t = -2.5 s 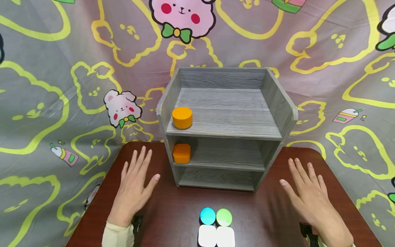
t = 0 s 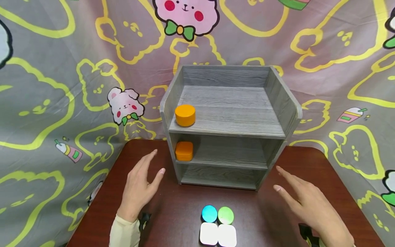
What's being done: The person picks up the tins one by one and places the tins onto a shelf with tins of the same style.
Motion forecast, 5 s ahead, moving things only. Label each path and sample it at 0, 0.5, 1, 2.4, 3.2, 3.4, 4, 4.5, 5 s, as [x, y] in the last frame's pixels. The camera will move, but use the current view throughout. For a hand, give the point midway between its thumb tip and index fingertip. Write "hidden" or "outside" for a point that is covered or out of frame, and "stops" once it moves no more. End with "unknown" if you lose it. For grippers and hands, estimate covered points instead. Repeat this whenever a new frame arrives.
left hand: [160, 160] [160, 160] [159, 159] [162, 156] [164, 153] [164, 152] [163, 149] [166, 147] [167, 146]
right hand: [276, 178] [269, 180] [265, 183] [252, 187] [247, 189] [247, 190] [244, 191] [241, 193] [239, 193]

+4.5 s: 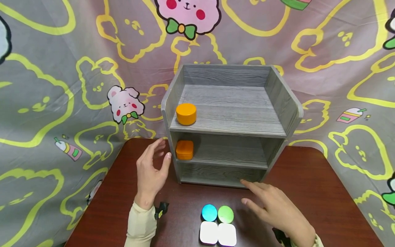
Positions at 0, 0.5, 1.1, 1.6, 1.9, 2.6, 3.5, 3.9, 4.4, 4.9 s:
right hand: [241, 192] [240, 192] [238, 193] [236, 194] [234, 194] [233, 194] [229, 198] [226, 200] [225, 205] [224, 210]

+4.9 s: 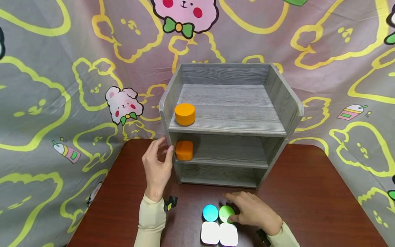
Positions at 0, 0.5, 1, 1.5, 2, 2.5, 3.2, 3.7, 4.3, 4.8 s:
right hand: [225, 210] [224, 212] [223, 212] [222, 215] [222, 218] [223, 217] [225, 215] [226, 216] [226, 214] [227, 212]

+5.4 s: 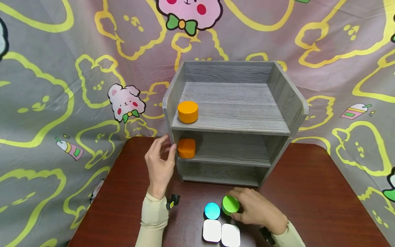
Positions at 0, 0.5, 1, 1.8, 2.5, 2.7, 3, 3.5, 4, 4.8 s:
round green tin: [231, 205] [232, 204] [233, 203] [234, 202] [236, 201] [237, 201] [238, 200] [238, 199] [238, 198] [240, 195]
right hand: [229, 208] [230, 206] [230, 205] [232, 203] [234, 203] [235, 203] [236, 203] [235, 202] [234, 200] [237, 197]

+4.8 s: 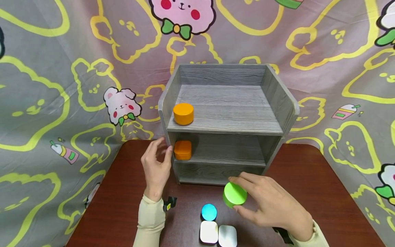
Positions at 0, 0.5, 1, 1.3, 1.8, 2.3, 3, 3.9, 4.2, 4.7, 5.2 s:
round green tin: [235, 194] [235, 191] [236, 187] [236, 183] [234, 177] [235, 168] [237, 154] [235, 133] [234, 128] [232, 119] [230, 112]
right hand: [232, 196] [232, 192] [233, 187] [232, 184] [230, 178] [232, 169] [234, 153] [233, 135] [231, 128] [230, 119] [228, 113]

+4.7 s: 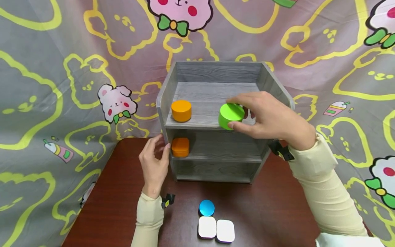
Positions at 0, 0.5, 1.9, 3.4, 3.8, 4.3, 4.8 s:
round green tin: [231, 116] [229, 109] [223, 110] stops
right hand: [228, 116] [226, 110] [223, 109] [222, 104] [227, 102] [236, 109] [240, 122]

